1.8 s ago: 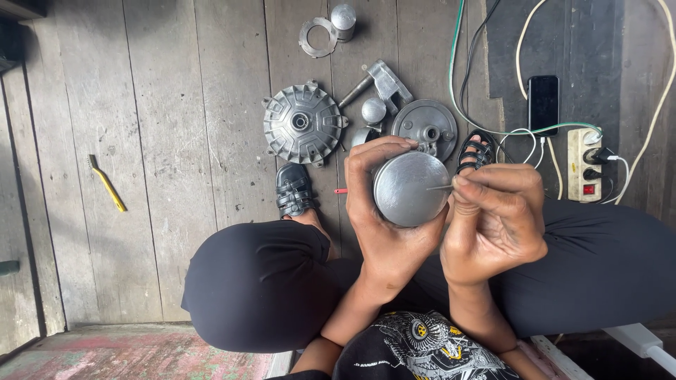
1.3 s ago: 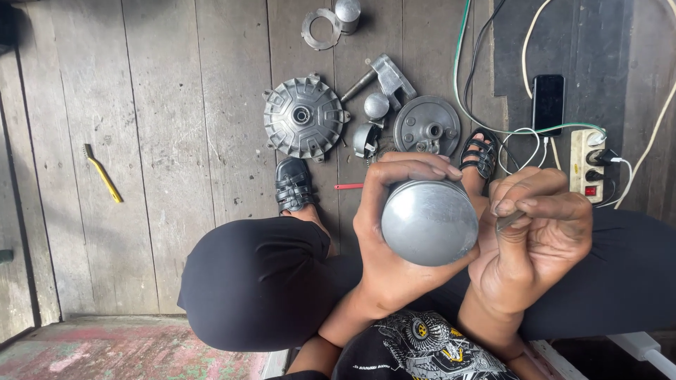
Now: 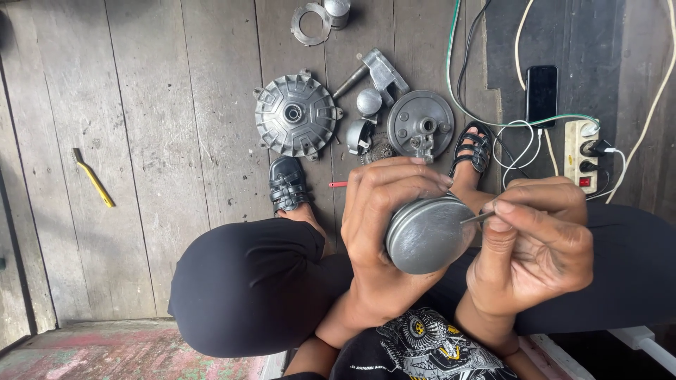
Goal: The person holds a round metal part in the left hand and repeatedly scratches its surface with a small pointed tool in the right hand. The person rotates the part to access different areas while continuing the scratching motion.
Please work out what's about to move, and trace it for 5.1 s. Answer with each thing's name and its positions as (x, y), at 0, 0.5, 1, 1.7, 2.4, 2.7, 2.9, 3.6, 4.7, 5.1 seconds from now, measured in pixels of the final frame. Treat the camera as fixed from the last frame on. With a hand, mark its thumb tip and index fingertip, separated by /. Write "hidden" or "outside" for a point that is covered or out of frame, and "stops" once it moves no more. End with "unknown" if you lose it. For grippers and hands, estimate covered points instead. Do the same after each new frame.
round silver metal piston: (429, 234) (408, 223) (409, 213) (404, 213) (398, 218) (399, 220) (397, 217) (401, 215) (404, 207) (412, 204)
small pointed metal blade: (477, 217) (443, 228) (448, 207) (443, 219) (451, 206) (450, 214) (435, 232) (452, 222) (420, 242) (452, 217)
left hand: (463, 232)/(434, 194) (446, 216)/(408, 187) (447, 205)/(407, 178) (442, 204)/(400, 178) (434, 212)/(396, 183) (434, 216)/(397, 183) (434, 217)/(394, 182) (435, 214)/(402, 180) (431, 224)/(411, 165) (440, 202)/(418, 162)
right hand: (501, 216)/(510, 212) (467, 226)/(466, 226) (472, 205)/(471, 204) (467, 216)/(465, 215) (461, 211)/(479, 208) (464, 219)/(480, 220) (448, 239)/(462, 237) (462, 228)/(476, 225) (431, 251)/(440, 249) (466, 224)/(476, 218)

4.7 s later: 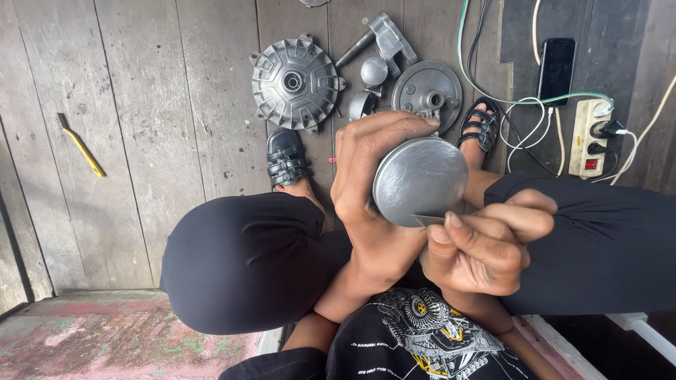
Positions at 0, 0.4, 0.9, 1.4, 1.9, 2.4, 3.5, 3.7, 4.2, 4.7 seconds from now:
round silver metal piston: (420, 182) (428, 178) (426, 175) (427, 172) (423, 170) (422, 171) (428, 179) (427, 173) (429, 170) (433, 171)
small pointed metal blade: (429, 221) (467, 195) (470, 189) (467, 189) (470, 187) (465, 190) (474, 183) (461, 186) (451, 197) (439, 203)
left hand: (454, 201)/(430, 134) (461, 177)/(437, 131) (460, 181)/(435, 128) (461, 176)/(432, 125) (462, 176)/(426, 124) (461, 178)/(425, 126) (465, 181)/(439, 134) (468, 165)/(437, 129) (475, 156)/(437, 127) (479, 154)/(444, 128)
right hand: (440, 231)/(450, 229) (482, 203)/(493, 196) (485, 200)/(495, 194) (480, 197)/(490, 194) (483, 195)/(491, 194) (479, 200)/(489, 194) (486, 193)/(496, 193) (472, 195)/(483, 193) (463, 204)/(473, 203) (445, 214)/(454, 210)

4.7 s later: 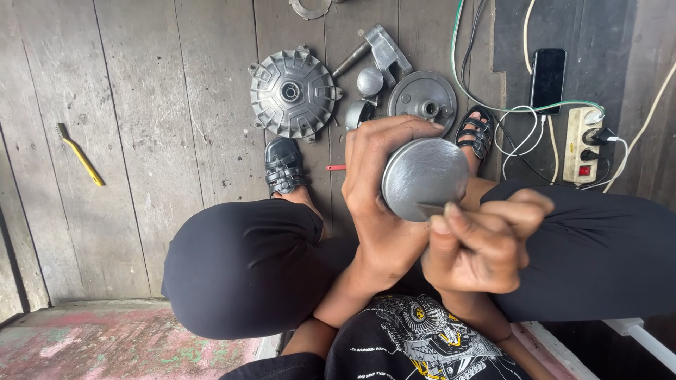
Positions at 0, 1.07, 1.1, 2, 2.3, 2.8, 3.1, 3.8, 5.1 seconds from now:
round silver metal piston: (425, 179) (428, 185) (427, 186) (428, 184) (432, 182) (430, 185) (430, 189) (424, 193) (495, 204)
small pointed metal blade: (432, 210) (449, 196) (445, 200) (467, 179) (471, 174) (459, 183) (470, 176) (449, 205) (538, 217)
left hand: (468, 163)/(434, 138) (466, 171)/(440, 144) (469, 169)/(439, 145) (459, 175)/(438, 144) (465, 174)/(443, 143) (457, 174)/(439, 146) (463, 180)/(441, 148) (459, 187)/(436, 150) (523, 222)/(521, 160)
right hand: (439, 221)/(447, 217) (462, 202)/(471, 201) (458, 208)/(467, 205) (480, 187)/(487, 187) (483, 183)/(492, 180) (472, 187)/(478, 191) (482, 185)/(492, 183) (466, 209)/(468, 210) (561, 226)/(560, 224)

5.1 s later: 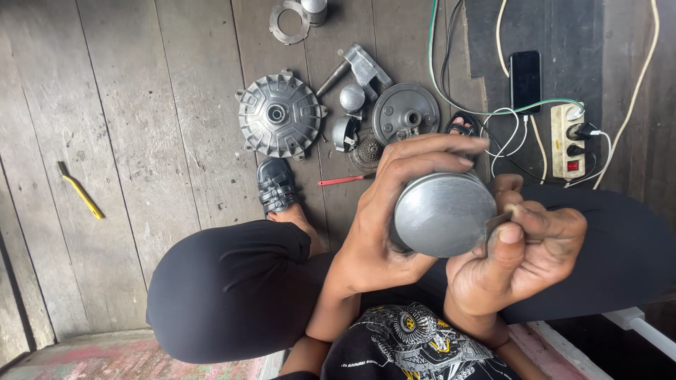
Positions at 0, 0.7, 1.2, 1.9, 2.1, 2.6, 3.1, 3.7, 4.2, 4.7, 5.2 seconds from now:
round silver metal piston: (445, 214) (444, 226) (438, 234) (407, 206) (402, 210) (402, 220) (405, 215) (403, 213) stops
small pointed metal blade: (497, 222) (482, 233) (502, 225) (440, 212) (449, 209) (460, 204) (467, 190) (441, 215) (450, 209) (444, 202) (446, 190)
left hand: (471, 229)/(462, 171) (450, 238)/(455, 184) (439, 243)/(452, 198) (440, 207)/(422, 170) (439, 217)/(422, 176) (433, 217)/(420, 188) (436, 209)/(422, 182) (430, 210)/(420, 182) (428, 207)/(417, 177) (428, 202)/(414, 175) (428, 201)/(416, 176)
right hand: (517, 229)/(519, 226) (492, 247)/(499, 247) (520, 238)/(533, 239) (450, 222)/(462, 226) (460, 217)/(472, 220) (471, 214)/(487, 217) (478, 198)/(494, 200) (451, 224)/(463, 225) (459, 214)/(468, 218) (456, 210)/(465, 212) (460, 199)/(470, 196)

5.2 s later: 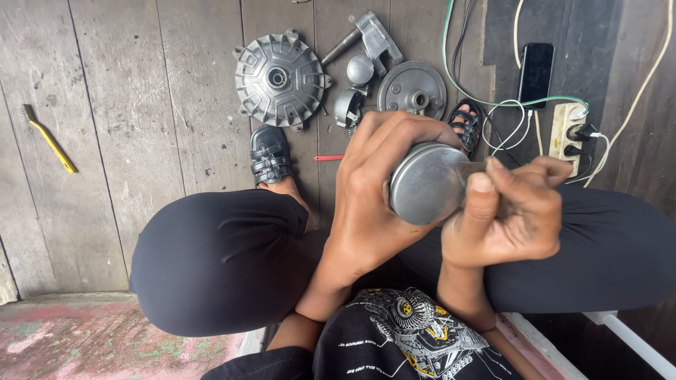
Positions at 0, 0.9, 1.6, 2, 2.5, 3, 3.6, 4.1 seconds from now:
small pointed metal blade: (471, 169) (445, 195) (445, 192) (467, 172) (469, 175) (464, 175) (451, 184) (456, 178)
right hand: (486, 179)/(496, 178) (461, 198)/(469, 198) (459, 201)/(465, 194) (483, 179)/(490, 176) (484, 184)/(489, 179) (480, 183)/(481, 179) (466, 193)/(472, 187) (471, 187)/(475, 178)

